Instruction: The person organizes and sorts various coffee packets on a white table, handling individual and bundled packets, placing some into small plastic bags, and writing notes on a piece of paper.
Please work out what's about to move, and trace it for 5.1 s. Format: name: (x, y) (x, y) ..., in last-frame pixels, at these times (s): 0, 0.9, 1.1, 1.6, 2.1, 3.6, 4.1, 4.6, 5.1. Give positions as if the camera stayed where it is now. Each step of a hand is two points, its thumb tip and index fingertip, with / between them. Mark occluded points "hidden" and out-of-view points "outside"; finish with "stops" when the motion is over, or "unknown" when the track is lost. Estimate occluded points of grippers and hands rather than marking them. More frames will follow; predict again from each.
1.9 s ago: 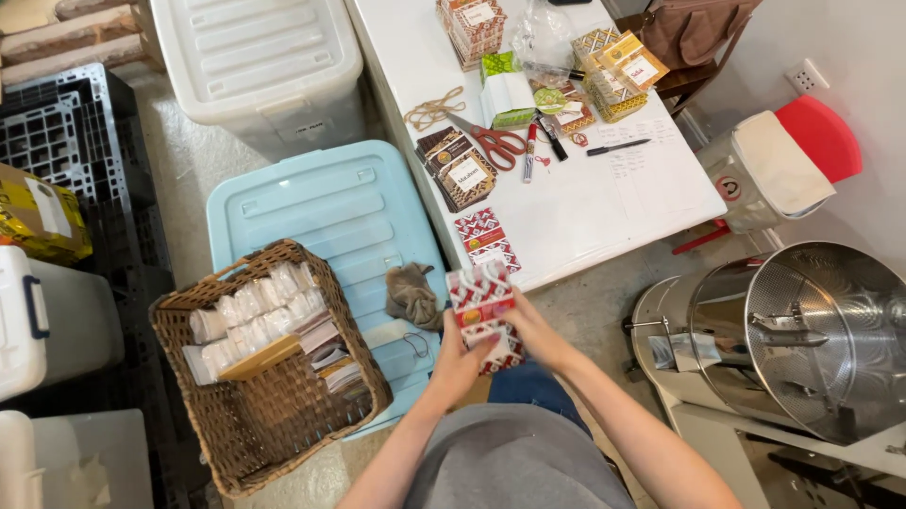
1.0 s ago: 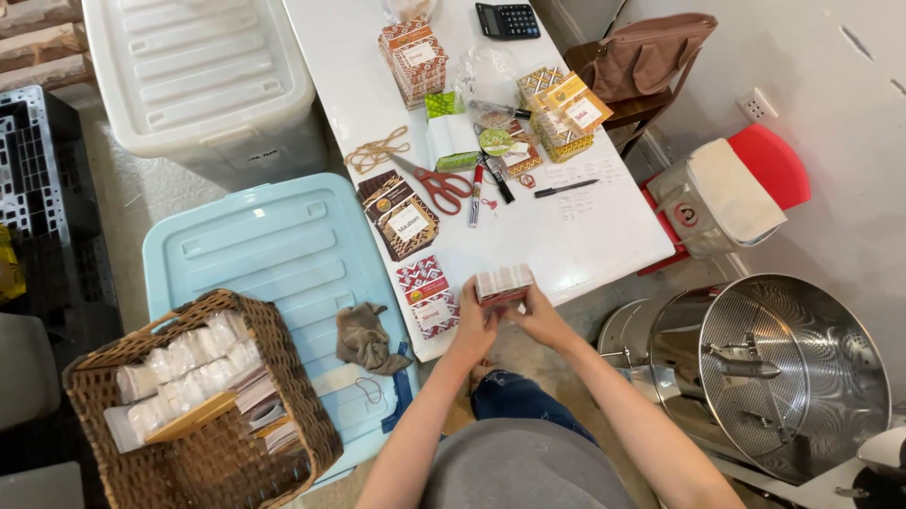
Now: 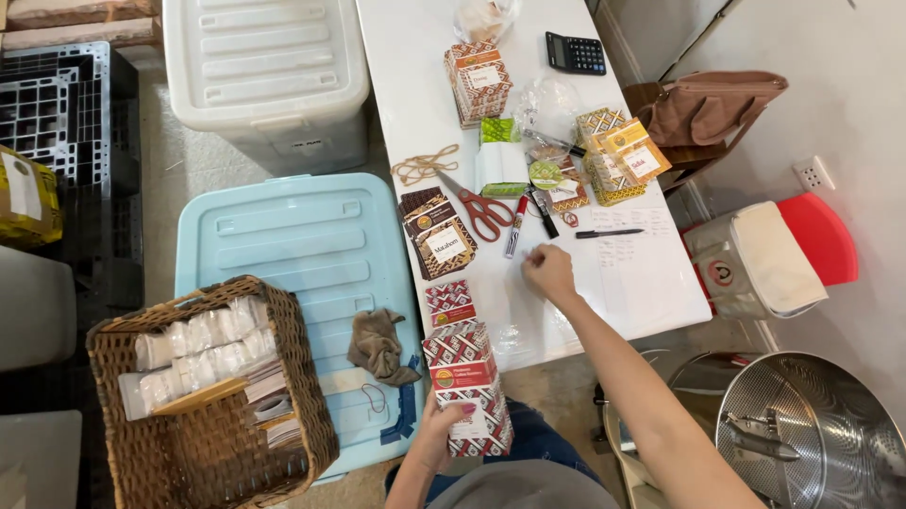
stack of red patterned coffee packets: (467, 389) (458, 396) (455, 390) (449, 404) (446, 391) (334, 457) (408, 451) (469, 435) (505, 421)
looped red rubber band: (571, 219) (557, 231) (558, 241) (562, 268) (549, 272) stops
left hand: (471, 405)/(457, 376) (462, 406)/(446, 378) (458, 404)/(447, 376) (451, 421)/(442, 393) (452, 402)/(429, 362) (301, 456)/(332, 443) (366, 454)/(394, 452) (481, 453)/(443, 406) (516, 430)/(481, 413)
right hand: (527, 259)/(532, 267) (557, 226)/(560, 228) (559, 242)/(563, 241) (564, 257)/(560, 258) (472, 327)/(461, 305) (335, 461)/(335, 414) (433, 424)/(431, 388) (483, 407)/(468, 402) (513, 411)/(498, 404)

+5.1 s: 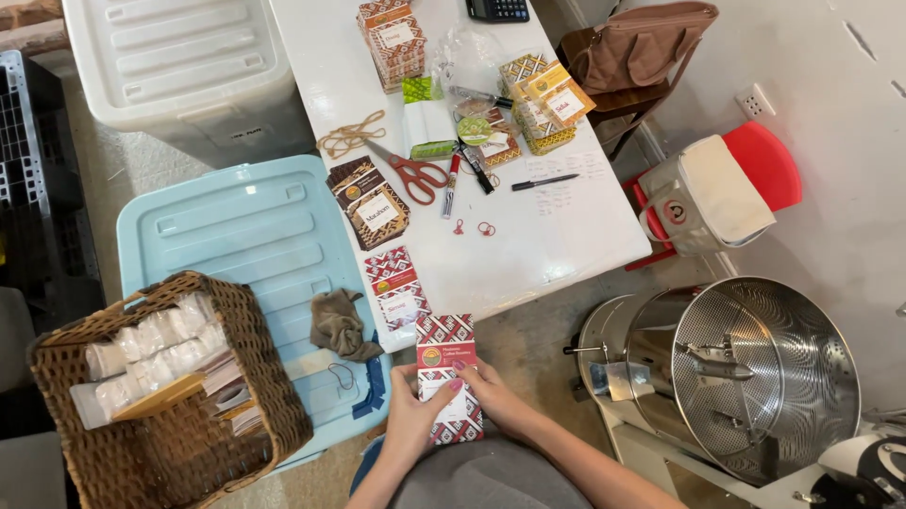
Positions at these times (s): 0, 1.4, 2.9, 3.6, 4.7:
stack of red patterned coffee packets: (449, 376) (369, 396) (324, 379) (227, 454) (198, 396)
left hand: (456, 382)/(425, 372) (385, 398)/(359, 403) (350, 375)/(320, 368) (248, 477)/(232, 439) (210, 416)/(192, 392)
right hand: (455, 365)/(444, 361) (383, 315)/(402, 258) (358, 431)/(335, 373) (229, 463)/(245, 419) (334, 421)/(345, 408)

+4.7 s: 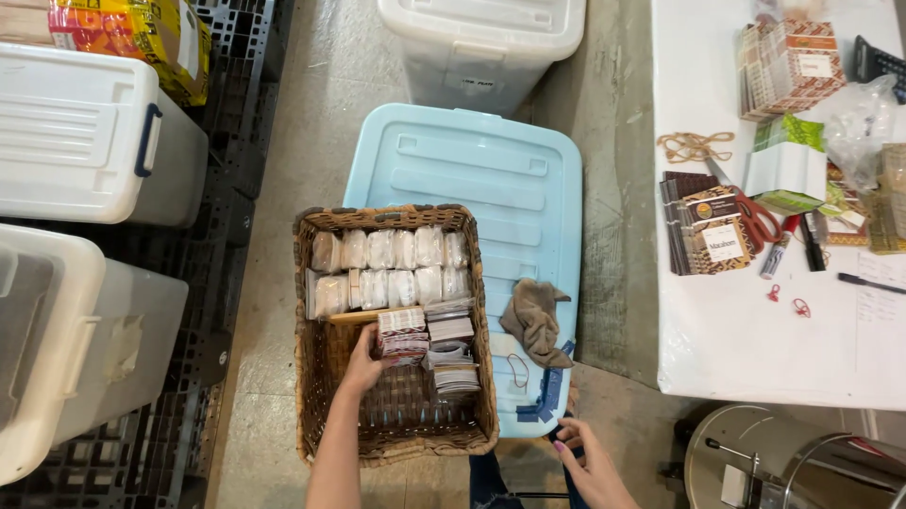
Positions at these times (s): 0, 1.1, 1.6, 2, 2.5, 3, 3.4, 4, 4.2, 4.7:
empty clear plastic bag: (862, 124) (862, 124) (862, 124) (862, 124) (862, 124) (862, 124) (808, 309) (740, 370) (738, 375) (719, 395)
left hand: (398, 359)/(383, 326) (383, 359)/(375, 351) (524, 406)/(514, 387) (734, 396)/(734, 378) (799, 425)/(803, 403) (835, 347)/(822, 340) (823, 365)/(831, 362) (773, 373)/(710, 328) (732, 373)/(729, 348) (749, 369)/(735, 359)
right hand: (558, 436)/(557, 422) (543, 477)/(541, 474) (609, 462)/(608, 463) (768, 410)/(758, 405) (872, 328)/(867, 318) (889, 208)/outside (903, 434)/(902, 399) (835, 385)/(835, 371) (848, 390)/(858, 365) (788, 378)/(779, 380)

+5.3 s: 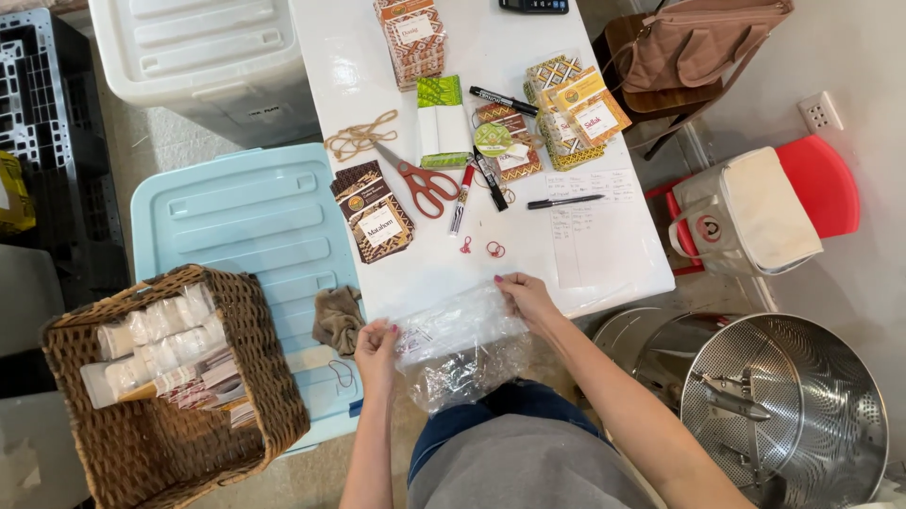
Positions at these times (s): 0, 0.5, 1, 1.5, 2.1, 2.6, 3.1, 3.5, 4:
empty clear plastic bag: (462, 344) (451, 330) (447, 320) (443, 302) (495, 69) (505, 5) (492, 21) stops
left hand: (394, 325)/(385, 326) (383, 317)/(380, 318) (407, 335)/(390, 315) (379, 329)/(382, 301) (444, 152)/(427, 120) (409, 204)/(397, 183) (400, 244)/(389, 224) (406, 237)/(399, 220) (432, 252)/(421, 230)
right hand: (492, 280)/(498, 283) (488, 269)/(475, 271) (485, 287)/(489, 261) (512, 263)/(514, 246) (478, 157)/(511, 127) (542, 38)/(559, 2) (526, 43)/(556, 13) (553, 13)/outside (513, 203)/(504, 194)

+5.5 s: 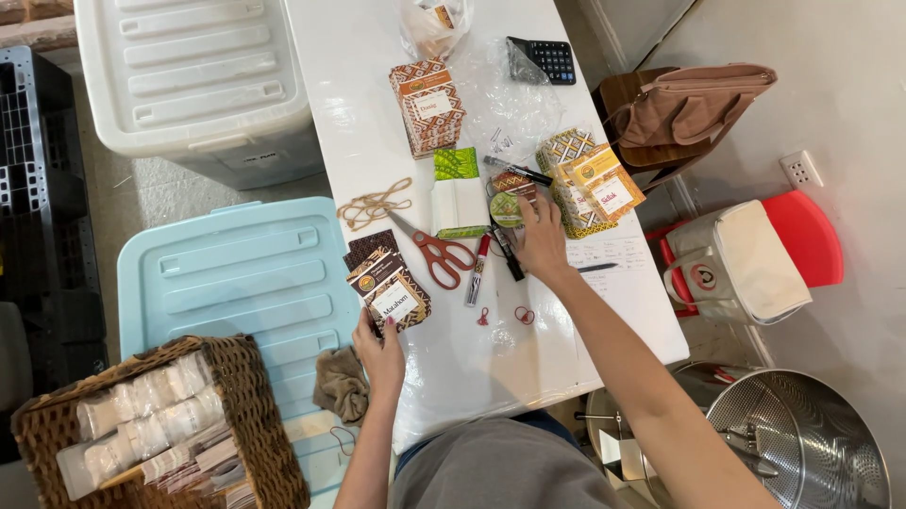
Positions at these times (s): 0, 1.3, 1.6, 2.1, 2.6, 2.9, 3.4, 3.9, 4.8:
bagged brown Robusta coffee packets: (521, 205) (520, 204) (522, 207) (550, 203) (520, 263) (472, 325) (469, 359) (426, 333) (430, 340)
round green tag: (507, 209) (509, 250) stops
black marker: (518, 170) (518, 170) (500, 175) (490, 176) stops
left hand: (388, 321)/(364, 312) (384, 318)/(363, 314) (383, 317)/(363, 313) (384, 319)/(361, 313) (452, 312)/(449, 286) (466, 314)/(469, 305) (461, 336)/(455, 326) (417, 327)/(410, 323) (428, 327)/(428, 324)
right hand: (525, 237)/(521, 197) (515, 229)/(544, 203) (522, 221)/(543, 195) (559, 218)/(566, 196) (538, 281)/(546, 260) (502, 328)/(498, 307) (504, 357)/(501, 364) (483, 408)/(487, 415) (540, 245)/(536, 234)

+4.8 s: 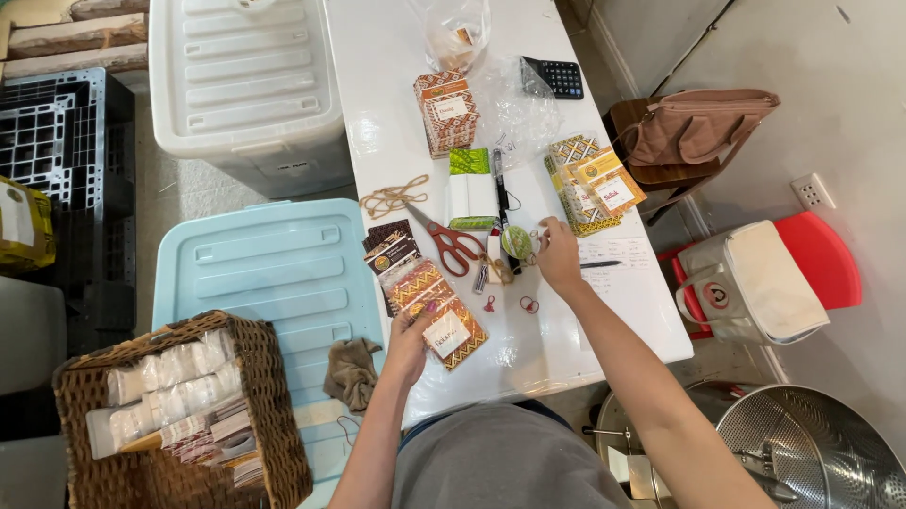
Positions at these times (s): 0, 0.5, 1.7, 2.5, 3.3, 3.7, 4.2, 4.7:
bagged brown Robusta coffee packets: (435, 314) (466, 336) (435, 340) (453, 351) stops
left hand: (433, 301)/(433, 300) (471, 338)/(456, 299) (425, 348)/(429, 326) (441, 370)/(454, 338) (433, 378)/(449, 339) stops
right hand: (544, 238)/(540, 226) (465, 300)/(468, 293) (579, 274)/(565, 256) (514, 358)/(445, 376) (508, 344)/(481, 337) (563, 255)/(571, 211) (534, 270)/(532, 249) (530, 280)/(527, 263)

